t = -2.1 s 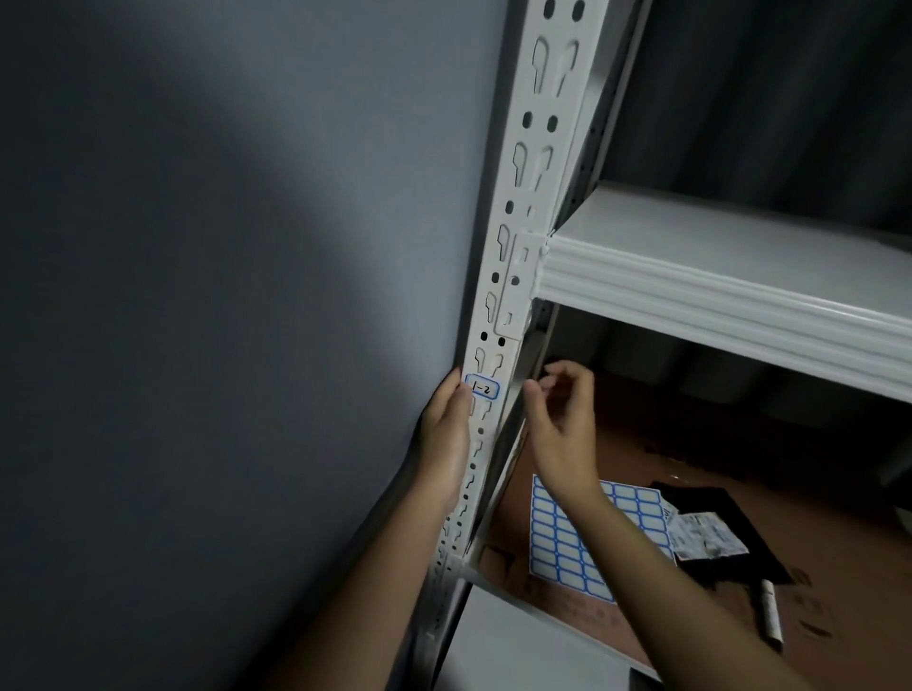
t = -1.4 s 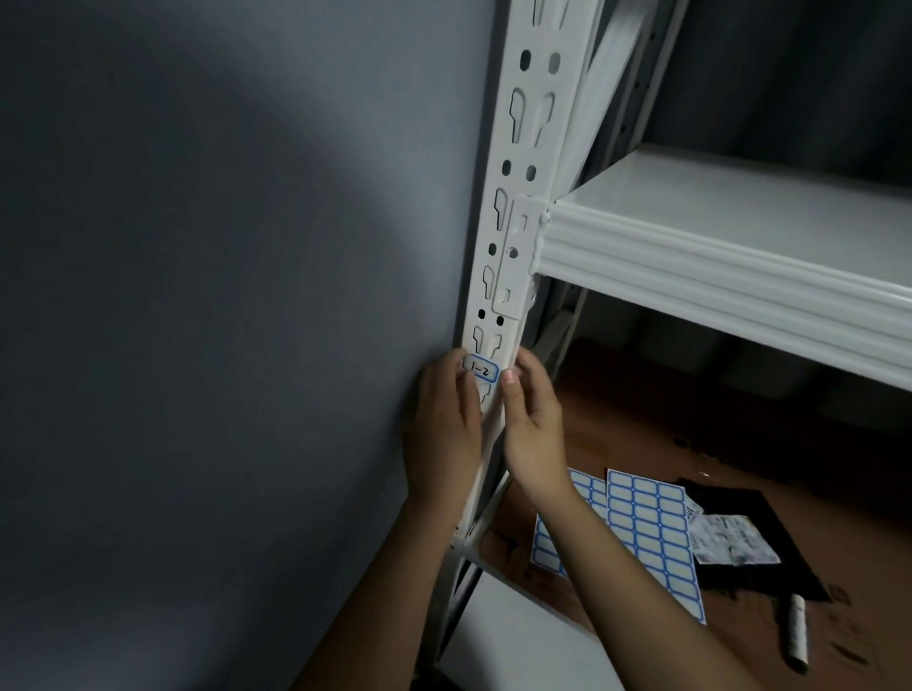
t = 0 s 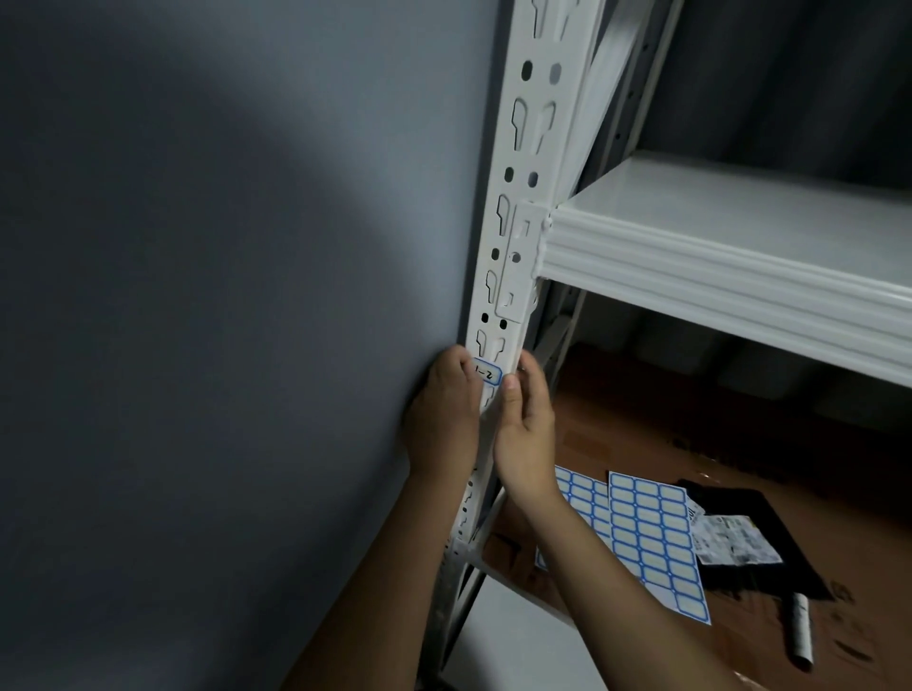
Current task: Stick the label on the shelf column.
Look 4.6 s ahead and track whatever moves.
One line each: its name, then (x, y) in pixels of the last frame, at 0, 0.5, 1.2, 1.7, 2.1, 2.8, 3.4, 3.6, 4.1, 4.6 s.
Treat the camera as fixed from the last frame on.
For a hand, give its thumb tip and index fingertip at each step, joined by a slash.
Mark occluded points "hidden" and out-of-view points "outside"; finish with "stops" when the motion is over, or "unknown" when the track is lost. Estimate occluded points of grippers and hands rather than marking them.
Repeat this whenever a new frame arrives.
left hand: (466, 355)/(463, 367) (475, 359)/(462, 365) (472, 359)/(468, 368) (464, 356)/(474, 342) (460, 357)/(493, 355) (478, 383)/(496, 339) (469, 395)/(476, 346) (470, 404)/(470, 342) (467, 406)/(477, 346) (467, 403)/(482, 353)
right hand: (508, 374)/(505, 344) (506, 374)/(505, 343) (507, 376)/(509, 347) (507, 374)/(503, 346) (506, 374)/(509, 345) (507, 376)/(508, 344) (484, 364)/(483, 359) (490, 358)/(486, 359) (493, 360)/(486, 359) (494, 356)/(487, 352)

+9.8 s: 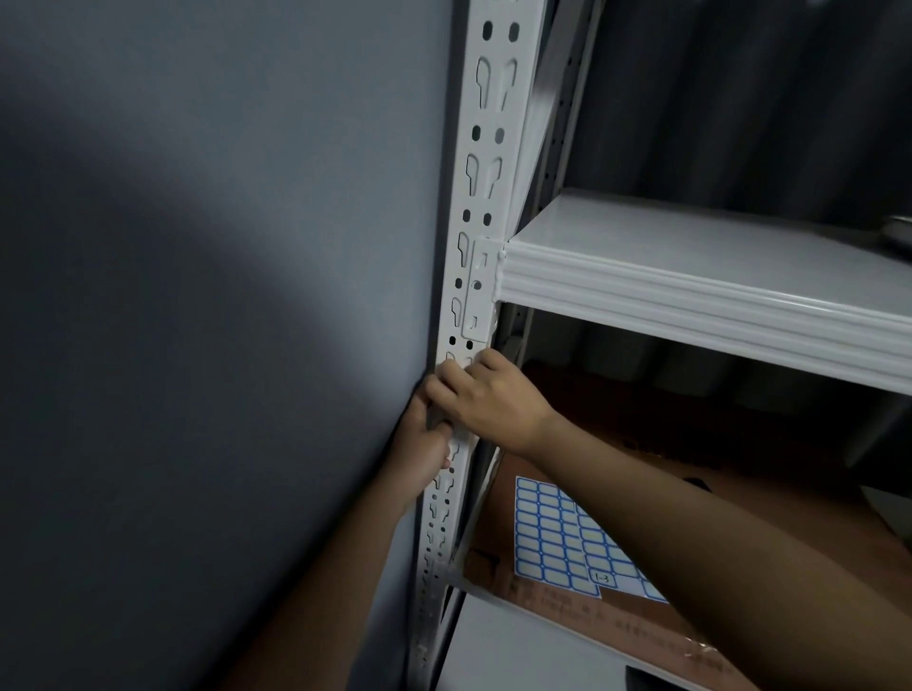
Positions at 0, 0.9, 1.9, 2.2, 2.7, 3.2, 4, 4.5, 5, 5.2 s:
left hand: (444, 418)/(452, 385) (442, 417)/(455, 384) (432, 392)/(434, 375) (439, 385)/(438, 382) (444, 381)/(434, 385) (440, 381)/(434, 392) (441, 393)/(434, 400) (442, 377)/(431, 381) (445, 377)/(438, 390) (449, 391)/(442, 403)
right hand: (458, 378)/(445, 382) (458, 376)/(447, 381) (480, 383)/(459, 368) (482, 385)/(463, 371) (481, 384)/(457, 392) (480, 384)/(461, 393) (488, 362)/(463, 368) (486, 365)/(459, 365) stops

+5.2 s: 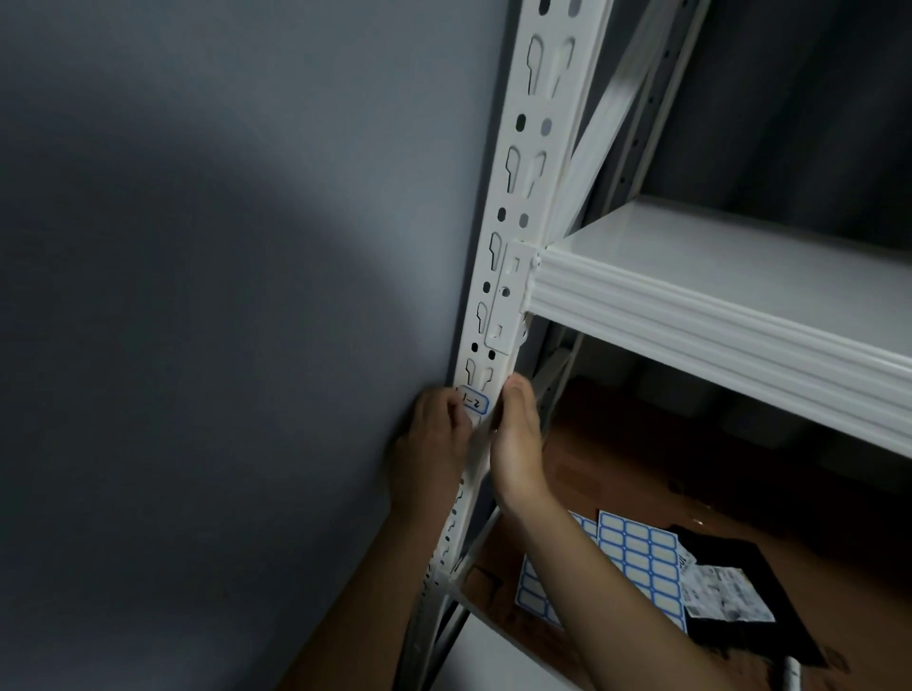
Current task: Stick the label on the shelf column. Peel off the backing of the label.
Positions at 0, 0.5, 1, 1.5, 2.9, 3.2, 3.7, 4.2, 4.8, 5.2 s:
thin white strip of label backing: hidden hidden hidden hidden (420, 436) (446, 431) (485, 468) (617, 551) hidden hidden
left hand: (463, 400)/(458, 411) (461, 391)/(457, 388) (460, 392)/(460, 392) (461, 384)/(458, 396) (440, 415)/(447, 419) (444, 429)/(453, 438) (469, 470)/(487, 473) (563, 506)/(568, 513) (708, 509)/(718, 515) outside
right hand: (506, 380)/(481, 376) (506, 379)/(482, 376) (507, 381)/(484, 377) (503, 378)/(481, 375) (494, 411)/(499, 389) (452, 434)/(446, 418) (487, 469)/(478, 462) (586, 516)/(580, 524) (717, 554)/(716, 552) outside

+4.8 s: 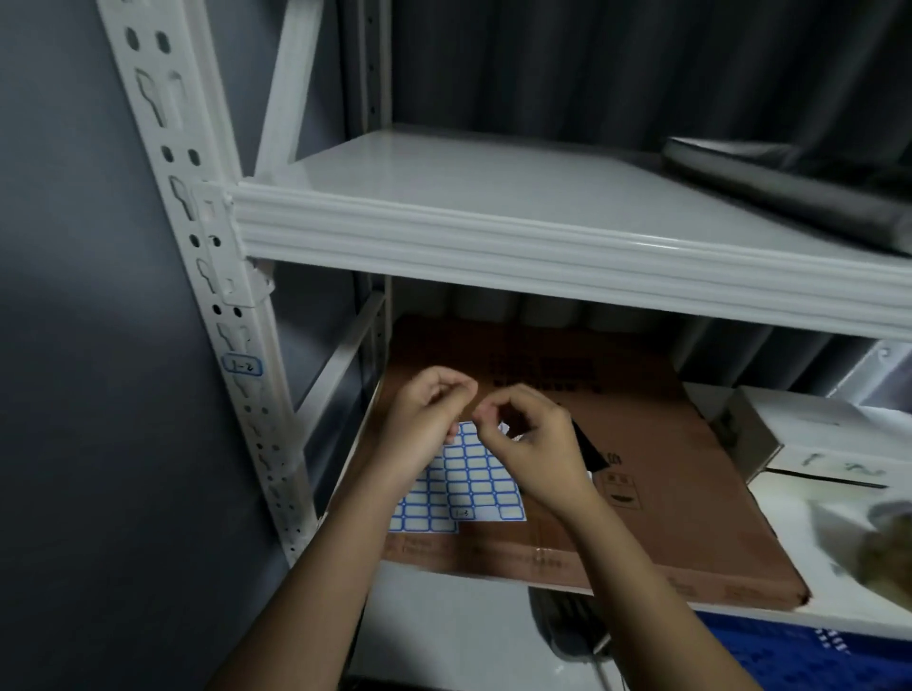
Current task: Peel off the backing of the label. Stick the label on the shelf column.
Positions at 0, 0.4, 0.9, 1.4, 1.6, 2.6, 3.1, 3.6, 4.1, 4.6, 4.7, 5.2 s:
stainless steel tray: (798, 189) (798, 189) (798, 189) outside (892, 179) (573, 163) (437, 148) stops
left hand: (469, 386)/(475, 388) (578, 309)/(577, 321) (877, 108)/(876, 126) outside/(880, 219) outside/(829, 209) (484, 135)/(468, 123) (198, 276)/(217, 299) (211, 374)/(213, 350) (215, 369)/(226, 359) (218, 359)/(225, 356) (221, 358)/(225, 357) (211, 362)/(207, 338)
right hand: (482, 418)/(478, 416) (606, 339)/(603, 336) outside (891, 136)/(880, 151) (830, 101)/(822, 115) (488, 128)/(500, 126) (251, 237)/(255, 226) (259, 363)/(264, 327) (264, 357)/(262, 326) (266, 357)/(266, 328) stops

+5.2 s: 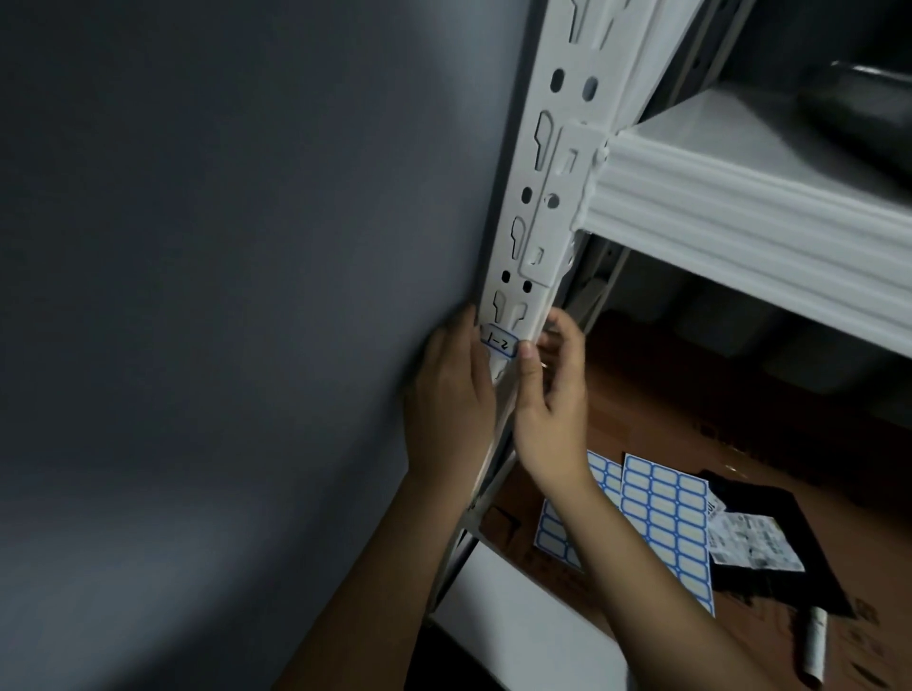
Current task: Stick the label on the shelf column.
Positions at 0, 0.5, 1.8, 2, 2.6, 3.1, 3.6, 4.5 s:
left hand: (483, 334)/(473, 300) (484, 314)/(511, 316) (495, 337)/(530, 318) (497, 344)/(529, 315) (491, 335)/(528, 316) (494, 350)/(527, 322) (489, 333)/(524, 319) (488, 330)/(527, 315)
right hand: (527, 343)/(539, 308) (523, 342)/(531, 309) (508, 347)/(505, 321) (509, 354)/(505, 323) (500, 364)/(507, 321) (510, 355)/(508, 318) stops

